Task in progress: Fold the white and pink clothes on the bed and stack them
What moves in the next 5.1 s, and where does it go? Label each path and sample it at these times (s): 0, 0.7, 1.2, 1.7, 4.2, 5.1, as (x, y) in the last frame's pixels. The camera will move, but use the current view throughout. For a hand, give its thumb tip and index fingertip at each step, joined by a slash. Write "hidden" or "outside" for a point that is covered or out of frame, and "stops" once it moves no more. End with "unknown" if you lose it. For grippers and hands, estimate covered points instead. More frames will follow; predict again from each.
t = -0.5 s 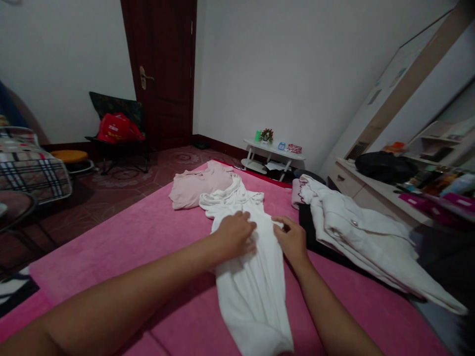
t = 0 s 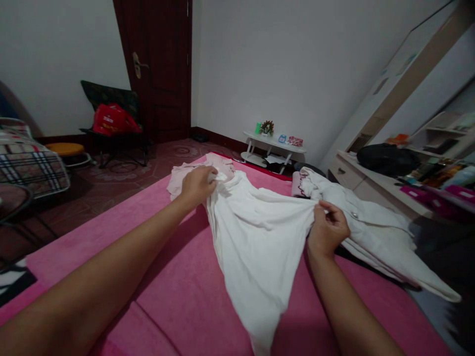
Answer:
white sleeveless top: (256, 237) (241, 228) (237, 228) (225, 269) (243, 214) (236, 210)
left hand: (211, 182)/(215, 175) (222, 188)/(227, 184) (236, 201)/(241, 198) (239, 211)/(241, 206) (223, 175)/(232, 160) (197, 170)/(197, 167)
right hand: (319, 206)/(320, 202) (265, 272)/(249, 246) (241, 258)/(243, 258) (263, 223)/(267, 210) unknown

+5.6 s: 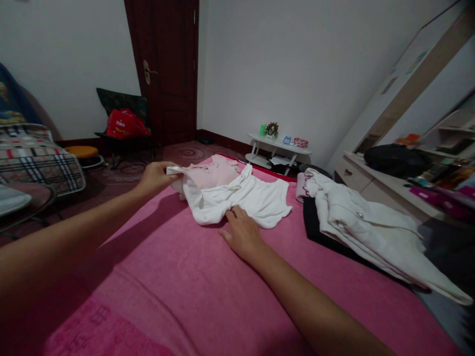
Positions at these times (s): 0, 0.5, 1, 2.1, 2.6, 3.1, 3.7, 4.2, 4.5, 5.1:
white sleeveless top: (236, 198) (247, 190) (241, 193) (251, 204) (256, 245) (239, 262) (239, 262) (243, 255) (246, 254) (241, 254)
left hand: (182, 176)/(183, 172) (204, 191)/(208, 190) (205, 189)/(207, 188) (201, 189)/(204, 187) (155, 218)/(159, 215) (165, 281)/(183, 270) (231, 202)/(232, 192) (223, 195)/(226, 192) (218, 194)/(225, 190) (247, 207)/(249, 197)
right hand: (223, 231)/(225, 219) (225, 204)/(232, 196) (233, 217)/(242, 214) (313, 230)/(307, 224) (403, 326)/(388, 332) outside/(335, 329) (274, 235)/(268, 230) (303, 219)/(297, 218) (299, 217)/(297, 216) (254, 204)/(256, 194)

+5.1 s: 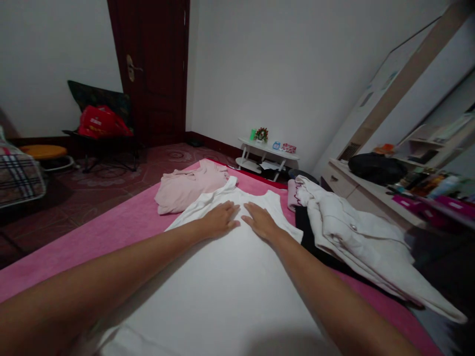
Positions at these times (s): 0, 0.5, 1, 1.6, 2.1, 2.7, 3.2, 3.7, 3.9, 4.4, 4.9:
white sleeveless top: (230, 277) (237, 265) (236, 269) (222, 270) (222, 270) (222, 270) (231, 269) (233, 275) (229, 276) stops
left hand: (237, 220)/(239, 208) (232, 193)/(234, 184) (230, 190)/(232, 186) (211, 192)/(216, 184) (192, 186)/(199, 183) (207, 188)/(204, 186) (243, 188)/(244, 181) (248, 209)/(254, 204) (243, 201)/(251, 201) (241, 203)/(238, 193) (228, 215)/(225, 204)
right hand: (245, 216)/(246, 204) (273, 201)/(277, 196) (275, 203)/(278, 203) (275, 209)/(278, 204) (275, 210)/(277, 206) (274, 209)/(277, 205) (277, 208)/(280, 201) unknown

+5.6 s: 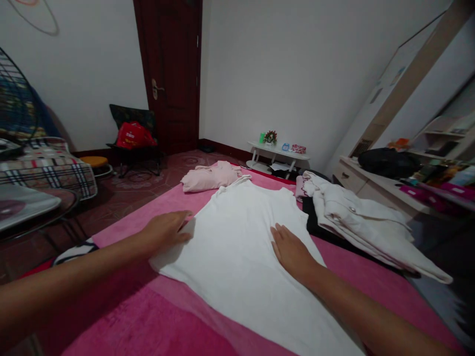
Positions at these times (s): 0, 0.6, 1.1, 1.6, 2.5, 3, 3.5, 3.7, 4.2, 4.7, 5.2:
white sleeveless top: (243, 252) (251, 234) (260, 244) (262, 247) (256, 249) (258, 248) (259, 248) (258, 249) (261, 266) (265, 261) (273, 264)
left hand: (189, 235)/(192, 218) (189, 251)/(184, 247) (229, 269)/(236, 272) (254, 311)/(248, 297) (255, 187)/(251, 181) (261, 179)/(262, 180) (256, 194)/(262, 189) (259, 199)/(260, 195) (256, 211)/(256, 202) (256, 214)/(254, 204) (265, 252)/(268, 237)
right hand: (276, 242)/(270, 230) (211, 190)/(223, 187) (247, 187)/(249, 188) (259, 202)/(259, 200) (255, 204)/(251, 197) (261, 200)/(259, 198) (268, 204)/(269, 197) (271, 207)/(269, 200) (266, 216)/(268, 204) (249, 332)/(249, 316) (327, 299)/(346, 311)

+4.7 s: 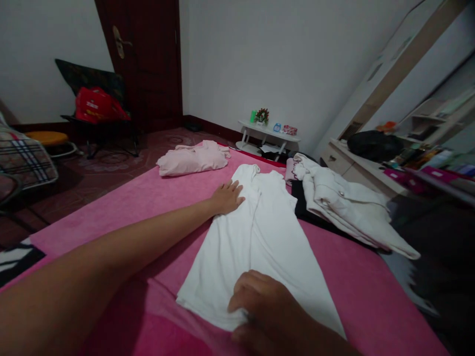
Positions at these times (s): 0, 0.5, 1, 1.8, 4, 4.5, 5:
white sleeveless top: (252, 247) (260, 247) (246, 239) (247, 219) (247, 224) (250, 225) (251, 223)
left hand: (244, 199)/(242, 189) (252, 241)/(256, 225) (251, 218)/(254, 207) (260, 237)/(263, 227) (256, 198)/(267, 198) (253, 196)/(264, 195) (255, 187)/(256, 184)
right hand: (232, 335)/(233, 316) (312, 283)/(329, 293) (270, 238)/(265, 223) (276, 168)/(275, 165) (248, 167)/(247, 162) (271, 172)/(272, 170) (272, 170)/(275, 168)

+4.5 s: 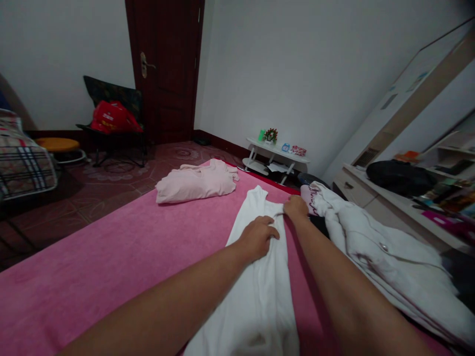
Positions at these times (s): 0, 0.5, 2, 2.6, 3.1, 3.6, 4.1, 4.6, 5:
white sleeveless top: (258, 269) (258, 267) (245, 308) (243, 323) (247, 339) (243, 335) (250, 353) (247, 324) (248, 342)
left hand: (266, 238)/(280, 238) (269, 226)/(270, 222) (264, 236)/(257, 229) (254, 220)/(250, 219) (257, 231)/(260, 222) (277, 291)/(287, 311) (246, 255)/(263, 247) (249, 252)/(253, 239) (231, 242)/(243, 236)
right hand: (285, 203)/(285, 201) (286, 201)/(289, 198) outside outside outside outside outside outside outside

